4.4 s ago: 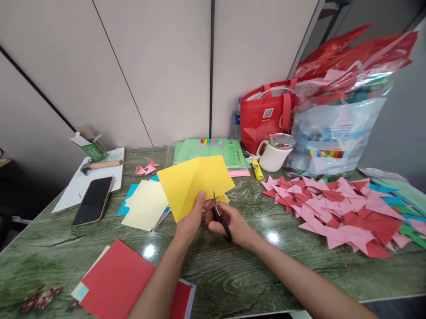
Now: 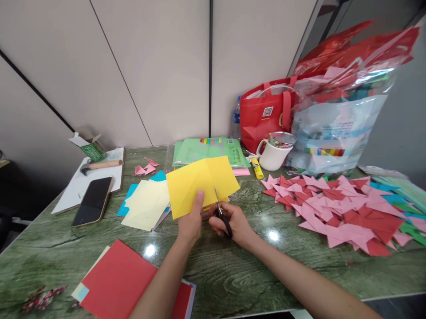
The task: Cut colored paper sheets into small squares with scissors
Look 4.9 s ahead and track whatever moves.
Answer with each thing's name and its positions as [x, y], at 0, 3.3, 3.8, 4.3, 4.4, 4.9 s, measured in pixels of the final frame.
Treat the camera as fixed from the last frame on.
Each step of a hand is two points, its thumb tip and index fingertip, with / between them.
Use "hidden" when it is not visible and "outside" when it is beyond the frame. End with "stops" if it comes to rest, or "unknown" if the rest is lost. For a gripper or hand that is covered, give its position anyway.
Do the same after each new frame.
yellow paper sheet: [201, 185] [212, 188] stops
left hand: [200, 192]/[196, 183] [209, 198]/[203, 190] [209, 199]/[203, 190] [209, 198]/[206, 192] [209, 197]/[208, 191] [207, 195]/[206, 190]
right hand: [208, 220]/[212, 216] [211, 214]/[217, 218] [211, 215]/[218, 219] [211, 214]/[217, 219] [211, 213]/[217, 221] [212, 214]/[218, 223]

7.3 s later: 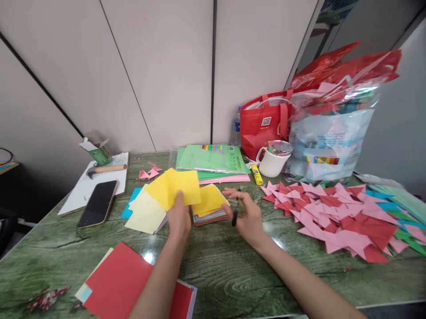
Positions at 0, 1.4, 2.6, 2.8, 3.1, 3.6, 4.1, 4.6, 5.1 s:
black-handled scissors: [236, 214] [253, 198] [244, 202] [250, 197] [251, 199] [256, 198] [230, 213] [215, 226] [220, 223]
yellow paper sheet: [161, 190] [144, 221] stops
yellow paper square: [184, 187] [143, 204] stops
yellow paper sheet: [209, 199] [217, 190] [215, 190] [199, 181] [202, 182] [210, 184] [187, 180] [192, 183] [199, 187]
left hand: [181, 192]/[175, 188] [201, 193]/[198, 188] [212, 200]/[213, 191] [197, 190]/[196, 180] [193, 189]/[193, 180] [207, 196]/[202, 183] [194, 189]/[185, 180] [199, 191]/[195, 184] [206, 198]/[205, 195]
right hand: [226, 207]/[229, 201] [239, 193]/[246, 189] [231, 199]/[238, 193] [236, 194]/[243, 188] [236, 195]/[244, 189] [243, 191]/[249, 185] [219, 215]/[217, 207] [207, 239]/[205, 228] [209, 229]/[208, 222]

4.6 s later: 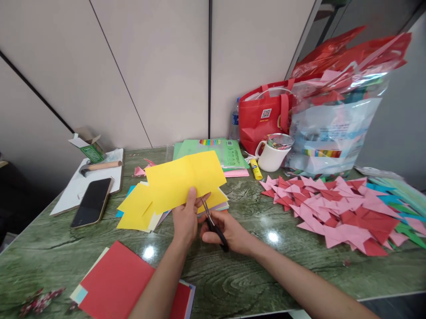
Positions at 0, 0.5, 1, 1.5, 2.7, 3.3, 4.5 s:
black-handled scissors: [212, 224] [217, 221] [217, 220] [217, 221] [216, 221] [216, 220] [219, 217]
yellow paper sheet: [187, 180] [195, 184] [196, 185] [196, 185] [196, 185] [196, 185] hidden
left hand: [195, 188]/[191, 181] [202, 195]/[202, 192] stops
right hand: [204, 238]/[201, 226] [206, 228]/[205, 220] [206, 229]/[206, 219] [206, 231]/[205, 219] [205, 231]/[205, 219] [205, 235]/[206, 220] [207, 226]/[207, 215]

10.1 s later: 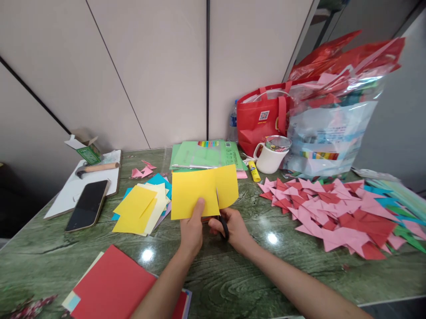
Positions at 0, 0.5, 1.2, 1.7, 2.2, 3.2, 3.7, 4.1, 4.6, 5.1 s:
black-handled scissors: [222, 219] [222, 219] [223, 218] [222, 217] [218, 219] [231, 204] [238, 203] [241, 203] [211, 229] [215, 225]
yellow paper sheet: [205, 192] [206, 193] [207, 193] [206, 192] [198, 188] [204, 226] [206, 203] [201, 185] [178, 186] [191, 190]
left hand: [201, 200]/[198, 193] [202, 200]/[199, 195] [203, 201]/[199, 193] [202, 201]/[195, 191] [193, 196]/[188, 187] [194, 196]/[205, 202] [230, 228]/[230, 211] unknown
right hand: [206, 221]/[211, 221] [207, 220]/[212, 223] [208, 222]/[211, 221] [208, 222]/[212, 221] [206, 227]/[207, 226] [219, 205]/[220, 197] [230, 195]/[230, 192] [225, 201]/[231, 194] [203, 245]/[201, 230] [206, 234]/[203, 226]

